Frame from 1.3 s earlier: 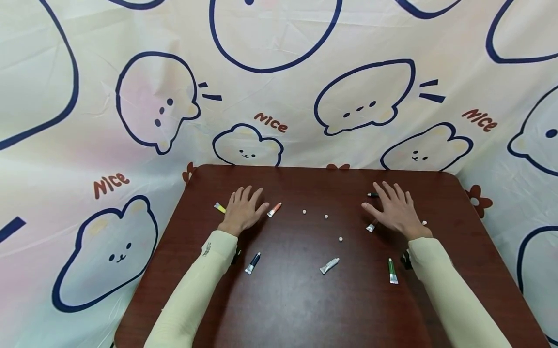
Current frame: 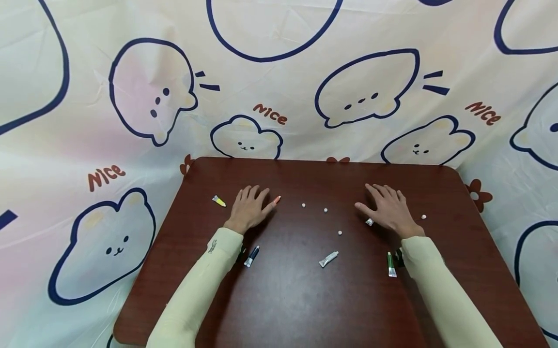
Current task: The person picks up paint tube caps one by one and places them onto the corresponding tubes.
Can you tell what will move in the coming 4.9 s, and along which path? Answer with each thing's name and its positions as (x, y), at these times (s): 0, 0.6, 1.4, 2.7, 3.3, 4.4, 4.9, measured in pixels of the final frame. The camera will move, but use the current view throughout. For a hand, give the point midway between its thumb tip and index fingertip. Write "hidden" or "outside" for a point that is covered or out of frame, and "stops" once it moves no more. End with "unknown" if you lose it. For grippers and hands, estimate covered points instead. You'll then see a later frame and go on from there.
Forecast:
right hand: (357, 195) (350, 199) (344, 202) (331, 207) (326, 208) (320, 209) (318, 209)

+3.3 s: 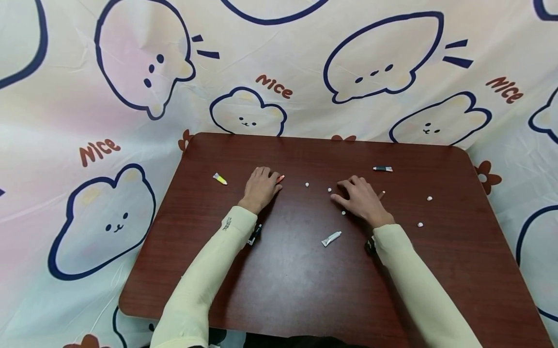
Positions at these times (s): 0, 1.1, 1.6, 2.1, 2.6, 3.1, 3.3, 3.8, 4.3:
orange paint tube: (280, 179) (280, 179) (282, 181) (282, 182) (283, 183) (287, 184) (288, 184) (292, 185) (295, 187)
left hand: (274, 181) (273, 180) (273, 180) (273, 180) (274, 180) (277, 181) (278, 182) (281, 184) (285, 187)

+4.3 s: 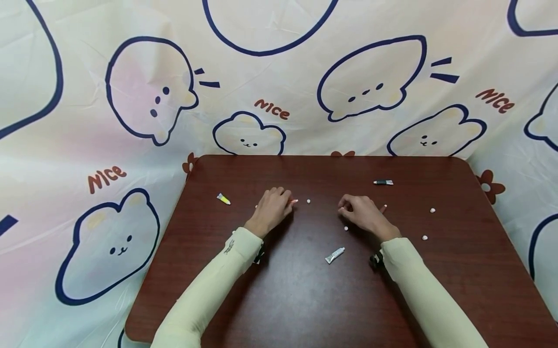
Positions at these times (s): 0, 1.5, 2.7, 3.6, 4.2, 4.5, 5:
orange paint tube: (294, 202) (304, 211) (314, 219) (323, 224) stops
small white cap: hidden (344, 213) (340, 218) (339, 223) (334, 225) stops
left hand: (286, 202) (297, 211) (308, 219) (316, 224) stops
right hand: (334, 210) (337, 215) (333, 219) (331, 225) (326, 227) stops

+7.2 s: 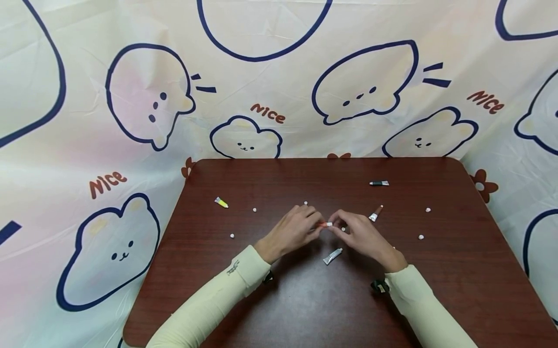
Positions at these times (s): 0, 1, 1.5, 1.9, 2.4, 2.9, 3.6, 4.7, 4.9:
orange paint tube: (323, 224) (323, 225) (323, 226) (323, 227) (324, 228) (323, 229) (318, 237) (313, 244) (312, 243)
small white cap: (330, 224) (328, 225) (329, 226) (329, 226) (330, 227) (329, 229) (324, 237) (318, 245) (318, 244)
left hand: (316, 226) (316, 227) (315, 227) (316, 228) (317, 229) (316, 230) (312, 238) (308, 245) (308, 245)
right hand: (324, 226) (323, 227) (323, 227) (323, 227) (324, 228) (324, 229) (330, 228) (338, 229) (341, 229)

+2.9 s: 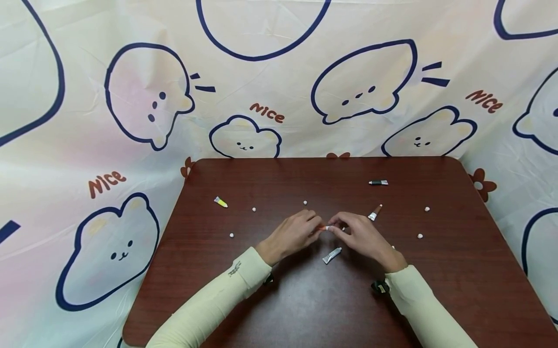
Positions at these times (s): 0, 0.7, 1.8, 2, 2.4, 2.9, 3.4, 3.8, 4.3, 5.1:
orange paint tube: (323, 228) (318, 236) (312, 243) (312, 242) (312, 241) hidden hidden hidden (302, 234) (302, 234)
small white cap: (328, 228) (323, 236) (317, 244) (317, 243) (317, 242) hidden hidden hidden hidden hidden
left hand: (315, 229) (311, 237) (308, 245) (308, 245) (309, 243) (313, 241) (320, 244) (326, 249) (329, 253) (330, 254)
right hand: (323, 228) (329, 227) (337, 228) (340, 228) (347, 226) (354, 226) (368, 227) (377, 228) (389, 228) (407, 230)

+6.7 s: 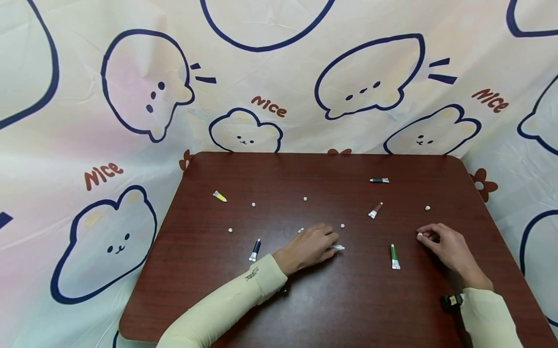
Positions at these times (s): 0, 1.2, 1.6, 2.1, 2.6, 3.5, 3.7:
white paint tube: (337, 246) (333, 241) stops
small white cap: (419, 235) (407, 235) (405, 236) (393, 237) (384, 239) (371, 241) (368, 242)
left hand: (329, 248) (326, 242) (325, 240) stops
right hand: (412, 236) (400, 236) (397, 237) (385, 239) (377, 241) (362, 243) (359, 243)

